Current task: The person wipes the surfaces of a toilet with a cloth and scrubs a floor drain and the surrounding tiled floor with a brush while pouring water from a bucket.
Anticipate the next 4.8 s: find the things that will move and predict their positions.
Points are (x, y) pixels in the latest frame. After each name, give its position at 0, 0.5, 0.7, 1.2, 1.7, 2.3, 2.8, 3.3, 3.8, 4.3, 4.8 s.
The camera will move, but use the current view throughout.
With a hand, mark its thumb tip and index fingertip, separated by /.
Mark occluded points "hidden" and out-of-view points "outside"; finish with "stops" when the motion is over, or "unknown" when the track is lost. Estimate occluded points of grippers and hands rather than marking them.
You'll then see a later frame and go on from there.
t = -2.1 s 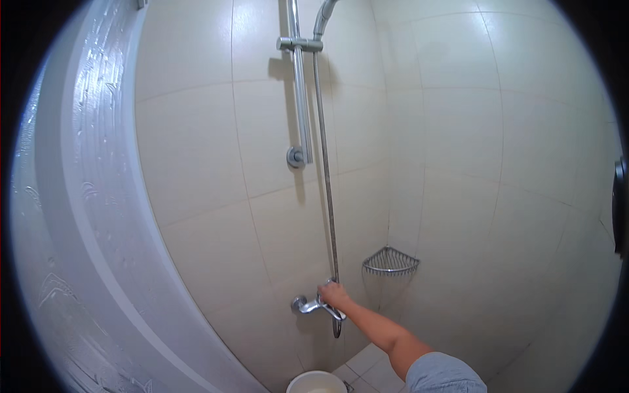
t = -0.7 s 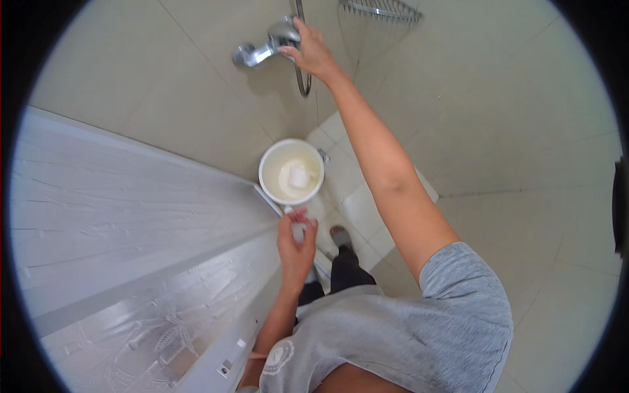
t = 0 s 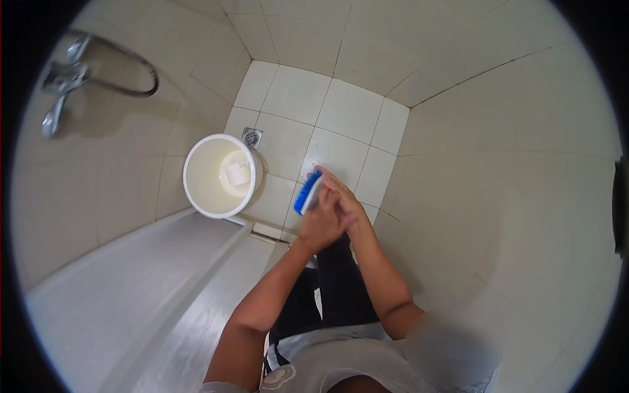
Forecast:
white plastic bucket: (223, 176) (223, 176) (223, 176) (226, 175) (226, 176) (223, 177) (233, 142) (259, 106) (266, 93) stops
blue and white scrub brush: (309, 193) (330, 142) (361, 133) (274, 128) (272, 134) (245, 110) (272, 130) (286, 180) (285, 174) (302, 131) (272, 123)
left hand: (350, 209)/(331, 186) (321, 155)/(304, 146) (253, 190)/(263, 195) (239, 208)/(238, 206) (240, 214)/(234, 212) (241, 217)/(231, 218) (236, 186)/(231, 187) (249, 124)/(247, 124) (252, 103)/(255, 104) (261, 141)/(247, 138) (257, 143)/(245, 136)
right hand: (325, 175)/(317, 167) (330, 132)/(331, 135) (352, 140)/(367, 131) (272, 140)/(280, 123) (276, 145)/(272, 129) (248, 116)/(242, 104) (276, 138)/(273, 125) (298, 180)/(283, 184) (296, 174)/(281, 175) (303, 137)/(301, 123) (277, 129)/(268, 116)

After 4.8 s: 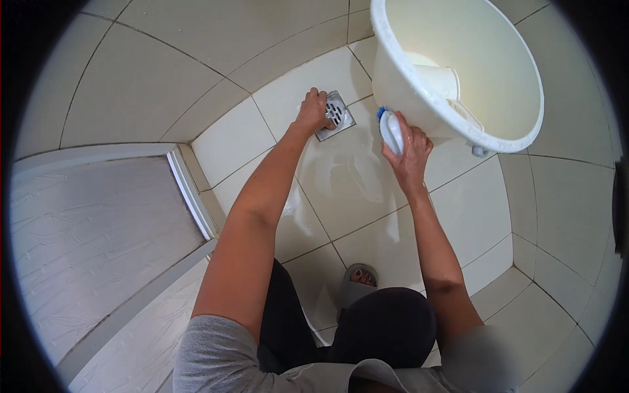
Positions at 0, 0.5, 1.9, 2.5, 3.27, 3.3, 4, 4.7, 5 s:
blue and white scrub brush: (390, 131) (396, 156) (388, 148) (388, 144) (387, 141) (392, 148) (392, 148) (374, 155) (264, 240)
left hand: (332, 128)/(326, 101) (331, 120)/(334, 119) (323, 117)/(334, 109) (328, 118)/(335, 110) (321, 118)/(323, 109) (320, 120)/(319, 109) (264, 164)/(256, 156) (221, 157)/(214, 150) (210, 160)/(205, 154)
right hand: (385, 146)/(399, 115) (392, 173)/(402, 143) (383, 165)/(396, 138) (382, 162)/(396, 136) (368, 147)/(380, 127) (364, 141)/(375, 124) (327, 123)/(326, 101) (381, 166)/(375, 141) (284, 244)/(272, 233)

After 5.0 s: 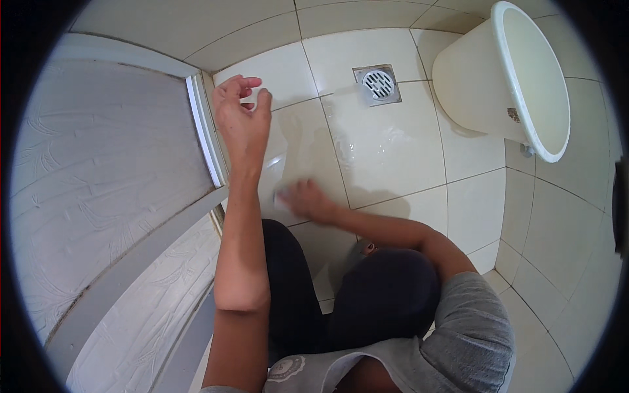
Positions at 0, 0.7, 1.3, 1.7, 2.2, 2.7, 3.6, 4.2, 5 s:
white plastic bucket: (503, 84) (503, 84) (503, 84) (503, 84) (517, 90) (558, 123) (556, 119) (562, 125) (376, 45)
blue and white scrub brush: (285, 197) (310, 85) (282, 52) (426, 62) (476, 174) (455, 80) (411, 93) (462, 98) (451, 114)
left hand: (264, 89)/(258, 81) (206, 98)/(201, 92) (212, 98)/(207, 91) (336, 76)/(329, 62) (507, 67)/(495, 59) (556, 66)/(542, 47) (559, 65)/(543, 44) (572, 68)/(541, 40) (177, 145)/(186, 101)
right hand: (295, 206)/(283, 192) (309, 95)/(325, 77) (284, 63)/(290, 53) (415, 70)/(431, 59) (455, 175)/(474, 174) (438, 73)/(452, 66) (380, 103)/(390, 82) (446, 99)/(459, 91) (420, 112)/(432, 96)

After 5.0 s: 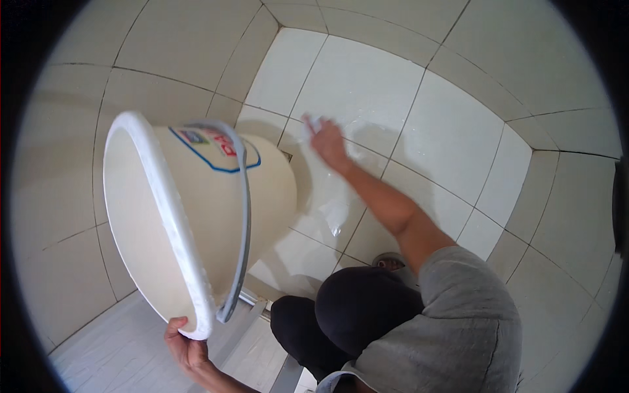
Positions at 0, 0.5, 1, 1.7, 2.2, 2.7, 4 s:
white plastic bucket: (195, 216) (196, 243) (240, 158) (255, 127) (252, 109) (254, 158) (254, 158)
blue and white scrub brush: (312, 127) (333, 92) (456, 169) (472, 220) (303, 187) (356, 173) (276, 232)
left hand: (182, 320)/(179, 302) (197, 330)/(192, 312) (209, 226)/(205, 226) (208, 174)/(203, 169) (207, 166)/(212, 164) (226, 210)/(217, 208) (259, 313)/(258, 302)
right hand: (319, 135)/(309, 117) (340, 100)/(331, 78) (450, 175)/(471, 158) (463, 218)/(488, 214) (303, 198)/(307, 169) (354, 186)/(362, 163) (284, 242)/(276, 227)

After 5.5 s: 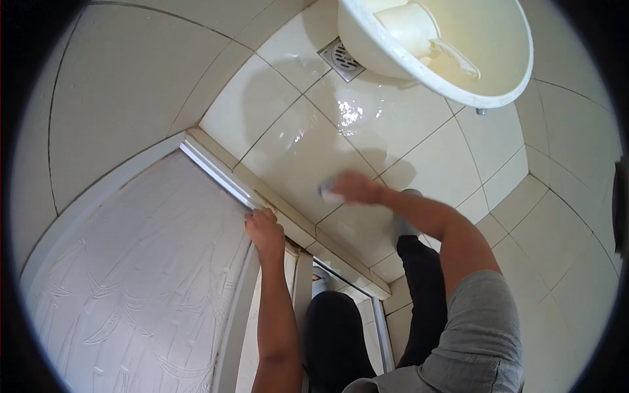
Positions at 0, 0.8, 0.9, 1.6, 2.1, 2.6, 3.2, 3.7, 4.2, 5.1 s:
blue and white scrub brush: (330, 190) (340, 87) (333, 80) (297, 142) (352, 103) (332, 66) (351, 305) hidden hidden hidden
left hand: (267, 222)/(269, 221) (268, 219)/(273, 219) (268, 220)/(272, 220) (262, 223)/(266, 225) (264, 220)/(269, 222) (263, 222)/(266, 222) (258, 213)/(260, 212) (254, 203)/(249, 192) (375, 220)/(381, 211) (421, 315)/(423, 303)
right hand: (341, 197)/(329, 184) (353, 94)/(340, 76) (342, 95)/(334, 77) (305, 149)/(294, 134) (345, 113)/(360, 104) (319, 70)/(350, 83) (343, 309)/(342, 301) (333, 274)/(333, 269) unknown

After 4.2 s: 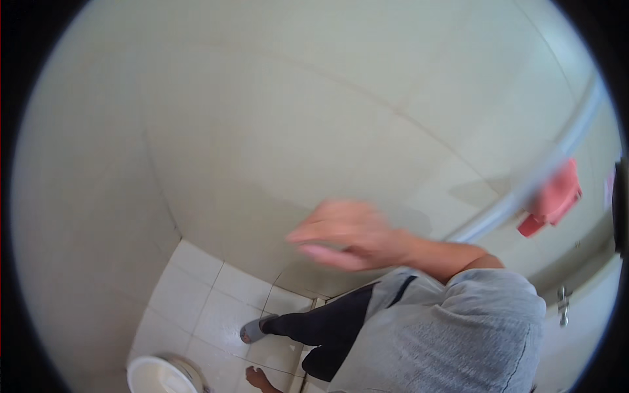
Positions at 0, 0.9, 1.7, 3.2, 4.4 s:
left hand: (257, 370)/(252, 367) (269, 360)/(265, 359) (258, 343)/(252, 338) unknown
right hand: (310, 248)/(295, 237) (519, 125)/(524, 129) (563, 127)/(554, 132) unknown

